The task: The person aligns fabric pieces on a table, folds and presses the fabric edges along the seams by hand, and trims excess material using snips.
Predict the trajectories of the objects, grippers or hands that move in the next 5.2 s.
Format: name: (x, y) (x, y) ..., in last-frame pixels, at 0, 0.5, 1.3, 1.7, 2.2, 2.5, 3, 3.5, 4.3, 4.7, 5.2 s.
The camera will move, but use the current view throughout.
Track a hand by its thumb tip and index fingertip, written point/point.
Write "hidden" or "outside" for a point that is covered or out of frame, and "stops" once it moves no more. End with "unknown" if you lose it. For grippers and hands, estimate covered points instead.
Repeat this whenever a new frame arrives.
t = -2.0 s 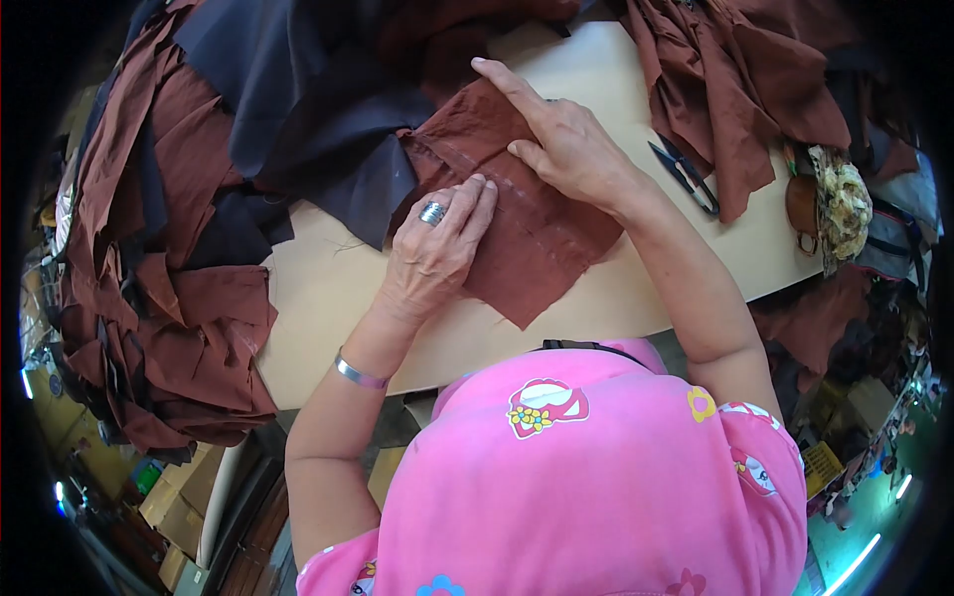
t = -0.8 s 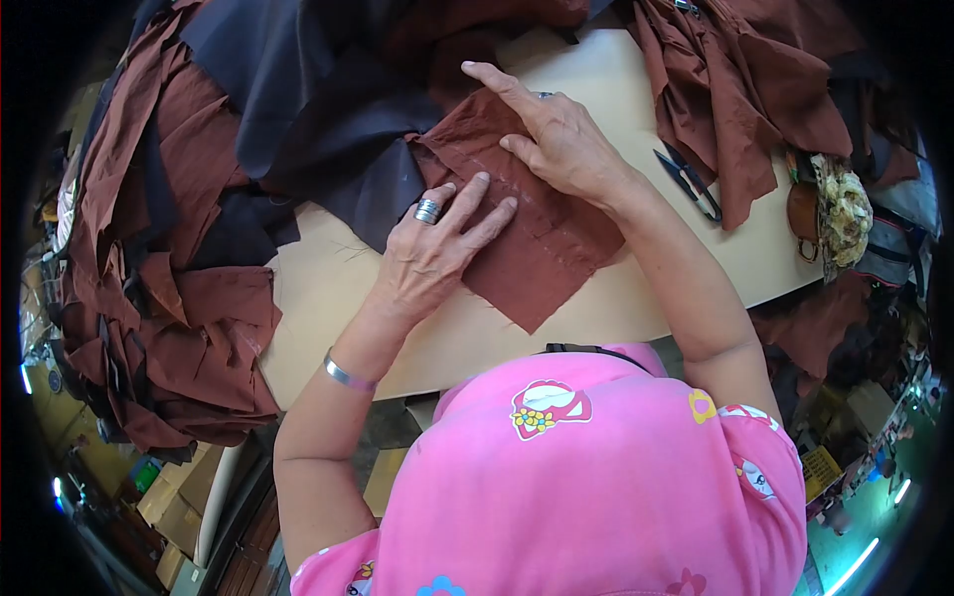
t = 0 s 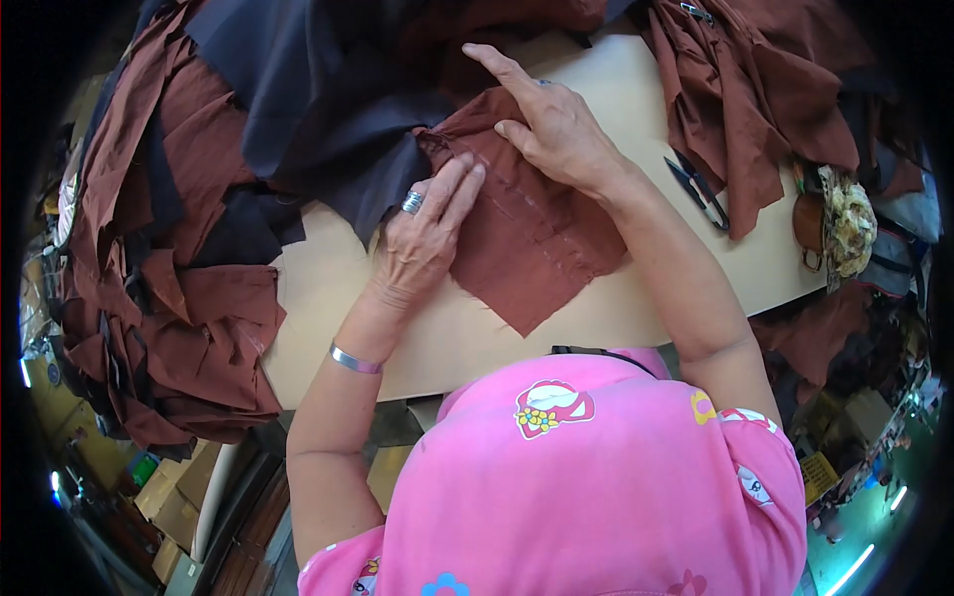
left hand: (442, 210)/(479, 170) (454, 222)/(493, 196) (398, 138)/(394, 126) (407, 108)/(400, 80) (434, 78)/(421, 73) (420, 69)/(404, 68) (432, 73)/(421, 66) (398, 116)/(371, 96) (394, 118)/(384, 106) (398, 116)/(385, 104) (426, 129)/(389, 112)
right hand: (503, 124)/(475, 45) (513, 120)/(482, 51) (480, 210)/(437, 181) (479, 201)/(446, 180) (482, 204)/(450, 181) (476, 202)/(454, 178) (470, 201)/(461, 186) (466, 196)/(461, 184) (476, 192)/(450, 182) (461, 185)/(444, 172) (521, 238)/(506, 222)

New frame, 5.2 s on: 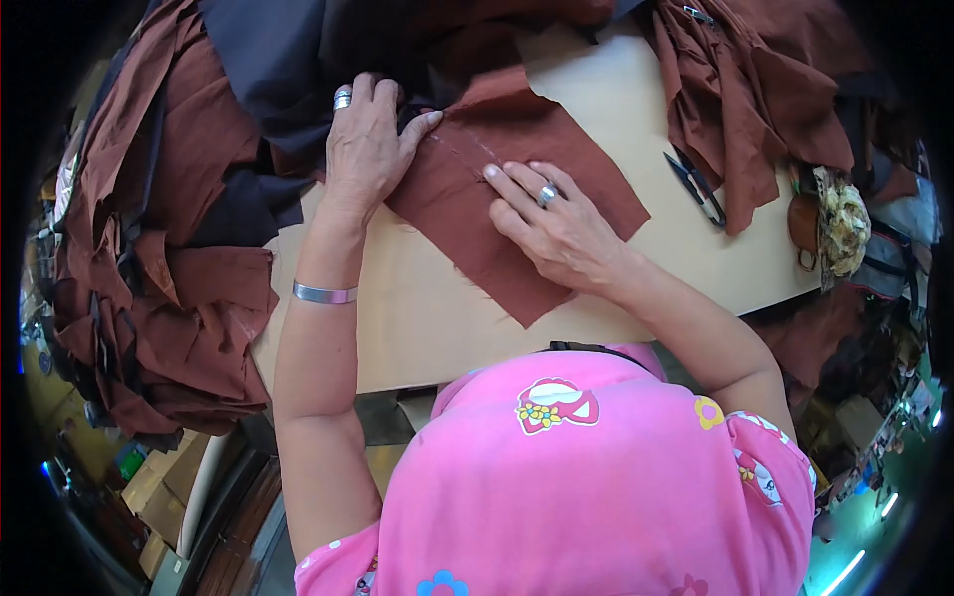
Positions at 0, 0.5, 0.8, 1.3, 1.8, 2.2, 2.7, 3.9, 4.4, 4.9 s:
brown and navy sewn fabric piece: (428, 104) (448, 103) (447, 99) (441, 112) (431, 120) (437, 121) (436, 118) (469, 128) stops
left hand: (431, 115)/(395, 97) (432, 127)/(430, 110) (457, 174)/(457, 135) (480, 229)/(497, 186) (452, 167)/(468, 163) (504, 210)/(498, 172) (484, 229)/(486, 202) (571, 206)/(583, 196) (565, 210)/(573, 203) (575, 223)/(585, 217)
right hand: (522, 225)/(507, 208) (593, 299)/(588, 286) (589, 270)/(575, 254) (628, 155)/(612, 83) (570, 112)/(549, 59) (565, 122)/(554, 74) (567, 132)/(550, 66) (602, 173)/(607, 114) stops

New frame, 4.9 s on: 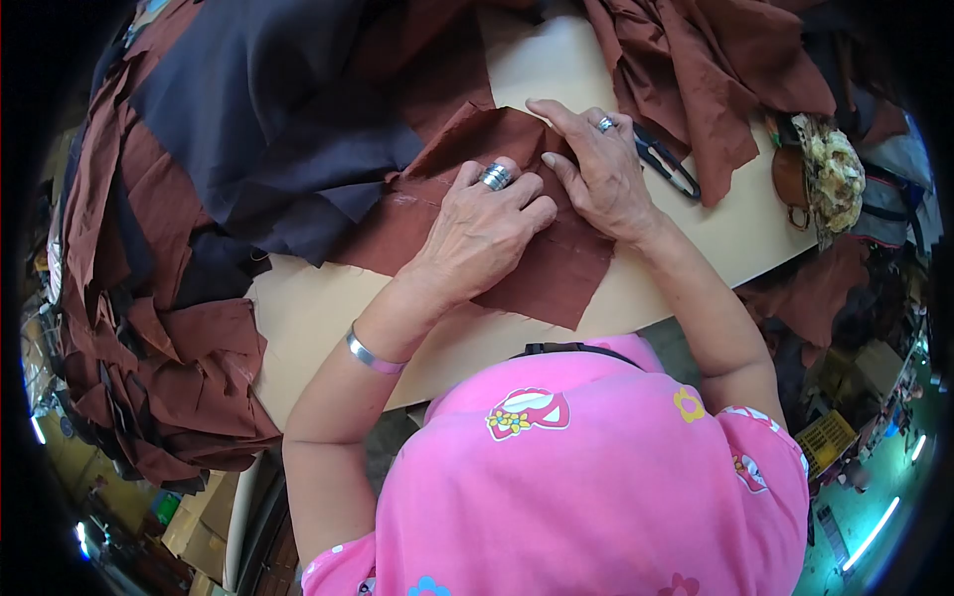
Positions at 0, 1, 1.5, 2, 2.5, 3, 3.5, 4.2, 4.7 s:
left hand: (529, 224)/(538, 217) (502, 221)/(514, 206) (502, 268)/(527, 230) (504, 266)/(529, 223) (503, 269)/(525, 224) (500, 261)/(524, 214) (487, 259)/(522, 213) (512, 271)/(537, 226) (513, 269)/(536, 222)
right hand: (554, 159)/(532, 103) (552, 160)/(530, 107) (555, 170)/(526, 99) (539, 174)/(511, 98) (545, 167)/(513, 100) (546, 167)/(514, 106) (544, 167)/(512, 109) (548, 169)/(515, 107) (553, 168)/(515, 109)

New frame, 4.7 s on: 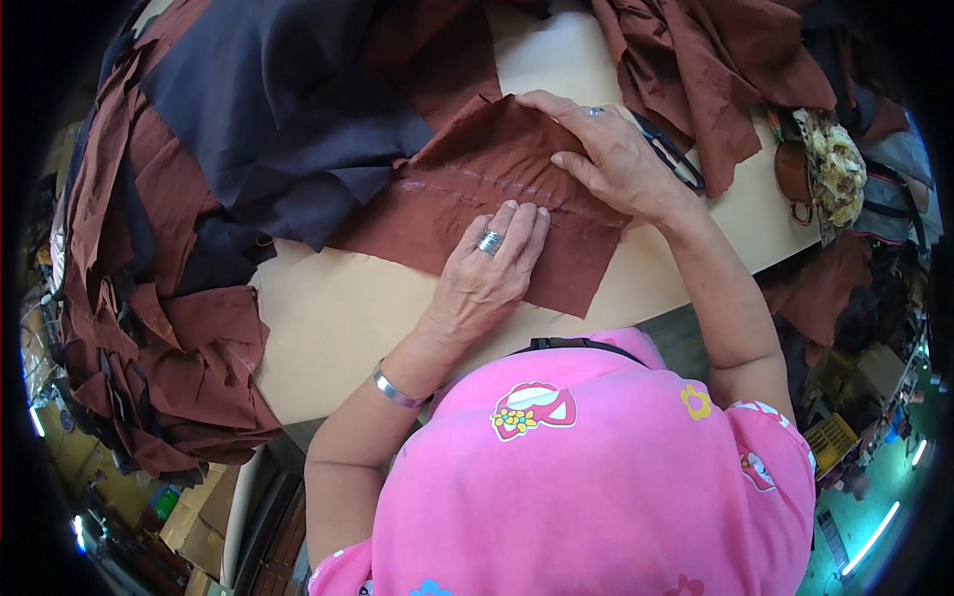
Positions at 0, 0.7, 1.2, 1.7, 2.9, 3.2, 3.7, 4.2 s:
brown and navy sewn fabric piece: (410, 146) (410, 146) (407, 150) (410, 145) (396, 124) (411, 152) (395, 166) (404, 141)
left hand: (519, 256)/(542, 210) (523, 255)/(545, 207) (530, 251)/(559, 204) (487, 237)/(503, 187) (446, 219)/(451, 171) (441, 276)/(465, 210) (434, 199)/(465, 203) (485, 240)/(487, 215)
right hand: (559, 157)/(523, 97) (557, 155)/(523, 97) (559, 155)/(522, 99) (576, 246)/(553, 210) (604, 242)/(578, 216) (675, 235)/(646, 201) (535, 35)/outside (533, 78)/(509, 28)

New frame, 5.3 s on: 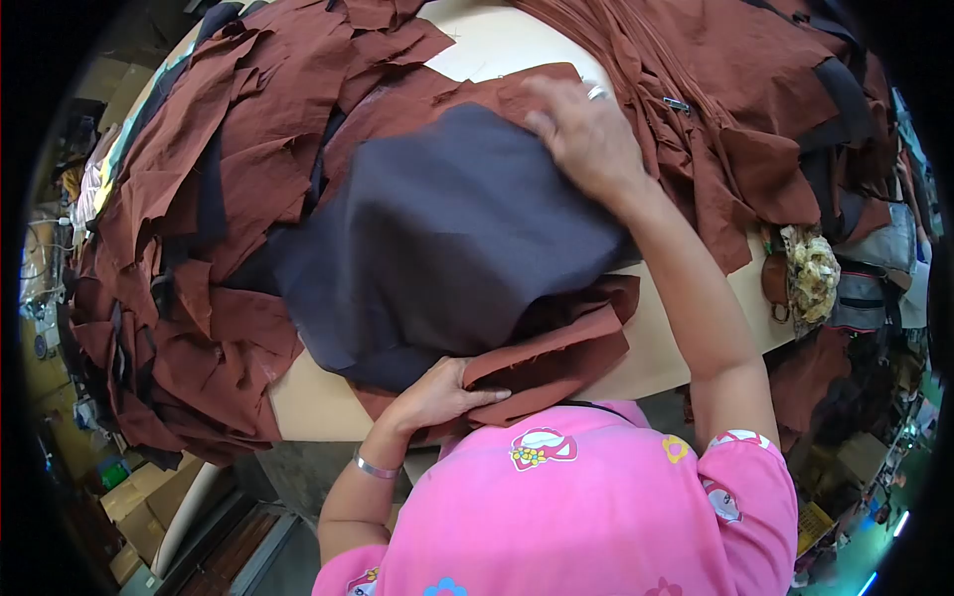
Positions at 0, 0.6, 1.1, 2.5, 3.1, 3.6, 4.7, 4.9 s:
brown and navy sewn fabric piece: (455, 253) (516, 208) (505, 226) (468, 208) (472, 191) (471, 188) (307, 298) (246, 344)
left hand: (510, 395)/(508, 373) (426, 350)/(437, 334) (271, 188)/(303, 117) (534, 302)/(541, 295) (513, 242)/(496, 230) (531, 238)/(503, 225) (224, 240)/(228, 217) (220, 203)/(231, 160)
right hand: (530, 125)/(525, 78) (748, 47)/(773, 14) (639, 259)/(675, 214) (664, 284)/(702, 247) (644, 304)/(644, 243) (637, 288)/(638, 239) (551, 402)/(488, 370) (483, 450)/(426, 409)

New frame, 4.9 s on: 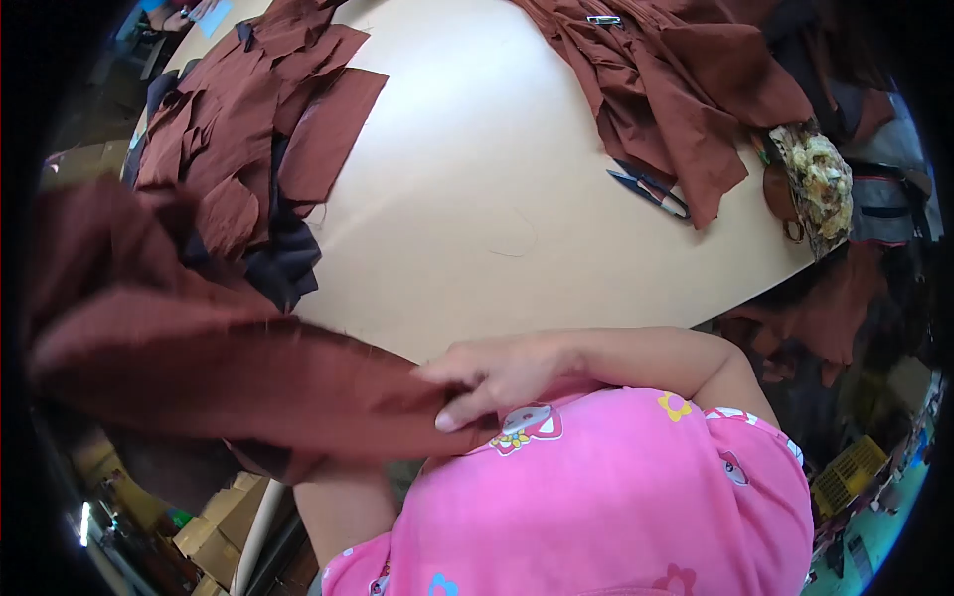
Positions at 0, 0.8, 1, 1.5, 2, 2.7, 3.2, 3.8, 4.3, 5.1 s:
brown and navy sewn fabric piece: (209, 365) (415, 134) (399, 136) (404, 141) (384, 125) (391, 132) (404, 162) (405, 179) (432, 185) (434, 156)
left hand: (169, 266)/(170, 229) (427, 165)/(423, 148) (335, 133)/(332, 128) (428, 197)/(428, 178) (425, 150)/(426, 130) (373, 101)/(361, 78) (364, 121)/(352, 86) (446, 205)/(439, 176) (444, 120)/(445, 90) (428, 121)/(453, 99)
right hand: (447, 428)/(392, 392) (518, 134)/(522, 70) (534, 117)/(513, 62) (489, 105)/(476, 41) (450, 72)/(407, 48) (489, 49)/(517, 11) (557, 207)/(533, 119) (495, 100)/(492, 57) (528, 185)/(506, 130) (503, 163)/(472, 134)

